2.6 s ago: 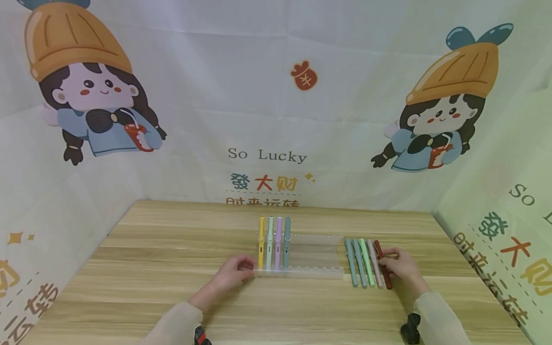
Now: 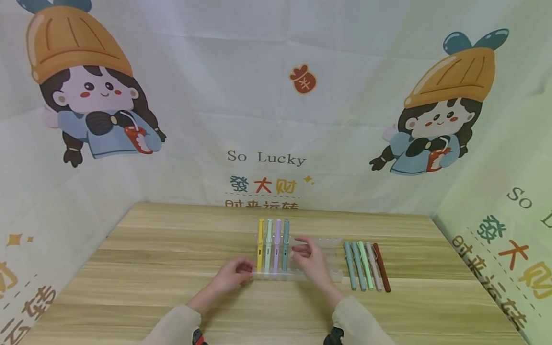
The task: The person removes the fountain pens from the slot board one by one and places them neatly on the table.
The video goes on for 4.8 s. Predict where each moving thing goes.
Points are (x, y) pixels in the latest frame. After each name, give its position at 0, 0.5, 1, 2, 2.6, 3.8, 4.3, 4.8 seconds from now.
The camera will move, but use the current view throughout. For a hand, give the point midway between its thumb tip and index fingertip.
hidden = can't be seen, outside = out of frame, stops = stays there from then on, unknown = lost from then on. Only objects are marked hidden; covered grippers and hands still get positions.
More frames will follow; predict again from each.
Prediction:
gray-blue fountain pen: (285, 245) (285, 246) (286, 246) (306, 244) (326, 245) (372, 252) (388, 259) (393, 266)
right hand: (286, 241) (282, 239) (281, 238) (299, 234) (317, 233) (359, 238) (373, 247) (378, 253)

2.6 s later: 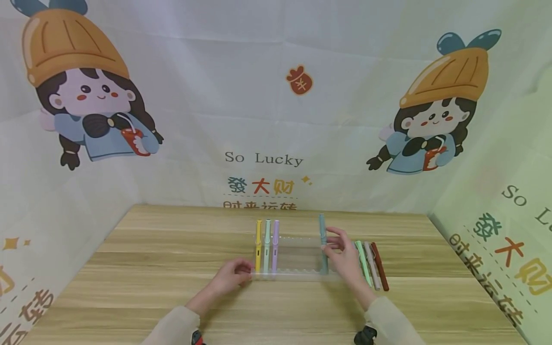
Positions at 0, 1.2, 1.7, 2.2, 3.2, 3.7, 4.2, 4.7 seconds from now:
gray-blue fountain pen: (323, 244) (369, 251) (385, 258) (390, 265) stops
right hand: (315, 233) (357, 237) (371, 246) (376, 252) (373, 254) (373, 253) (366, 250) (349, 250)

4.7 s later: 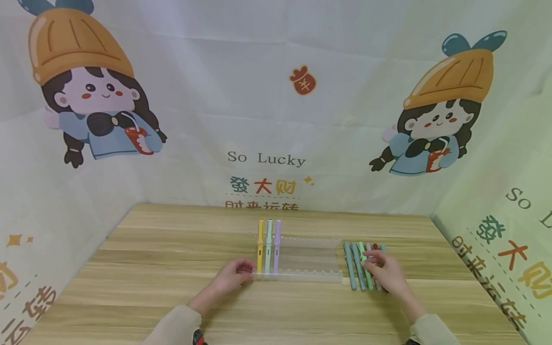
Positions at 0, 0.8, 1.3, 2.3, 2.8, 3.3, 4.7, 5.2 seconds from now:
lavender fountain pen: (278, 246) (278, 246) (278, 246) (278, 246) (277, 246) (278, 245) (311, 243) (329, 245)
right hand: (351, 251) (318, 249) (297, 245) (278, 240) (273, 237) (274, 236) (303, 233) (320, 235)

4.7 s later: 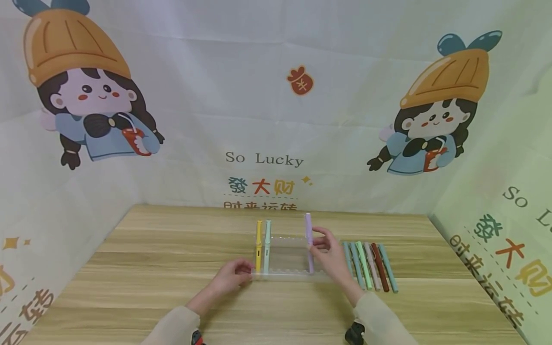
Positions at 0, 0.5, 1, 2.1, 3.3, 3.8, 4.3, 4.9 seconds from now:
lavender fountain pen: (310, 243) (327, 245) (347, 247) (394, 263) (398, 267) (396, 267) stops
right hand: (302, 233) (318, 235) (336, 237) (378, 251) (381, 256) (381, 254) (370, 252) (346, 251)

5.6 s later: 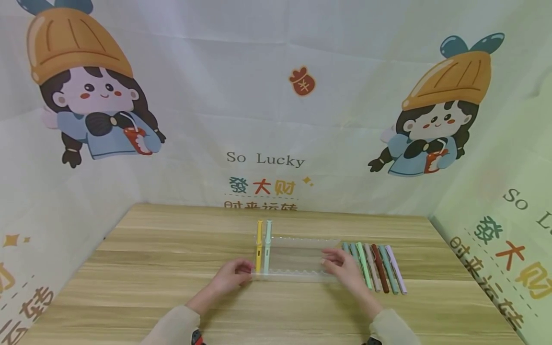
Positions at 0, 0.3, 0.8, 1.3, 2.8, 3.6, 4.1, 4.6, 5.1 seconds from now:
pale mint fountain pen: (267, 246) (267, 246) (267, 246) (267, 246) (269, 246) (295, 238) (323, 235) (352, 242) (376, 248)
right hand: (313, 250) (303, 248) (287, 244) (276, 243) (265, 235) (289, 226) (315, 223) (340, 229) (363, 234)

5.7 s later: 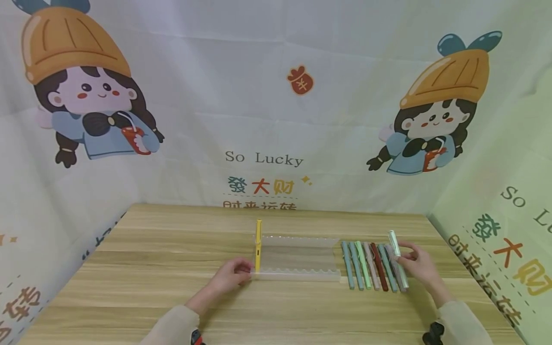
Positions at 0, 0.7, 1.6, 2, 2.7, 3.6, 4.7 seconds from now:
pale mint fountain pen: (399, 260) (407, 268) stops
right hand: (382, 245) (390, 254) (388, 249) (365, 243) (329, 247) (280, 245) (258, 236)

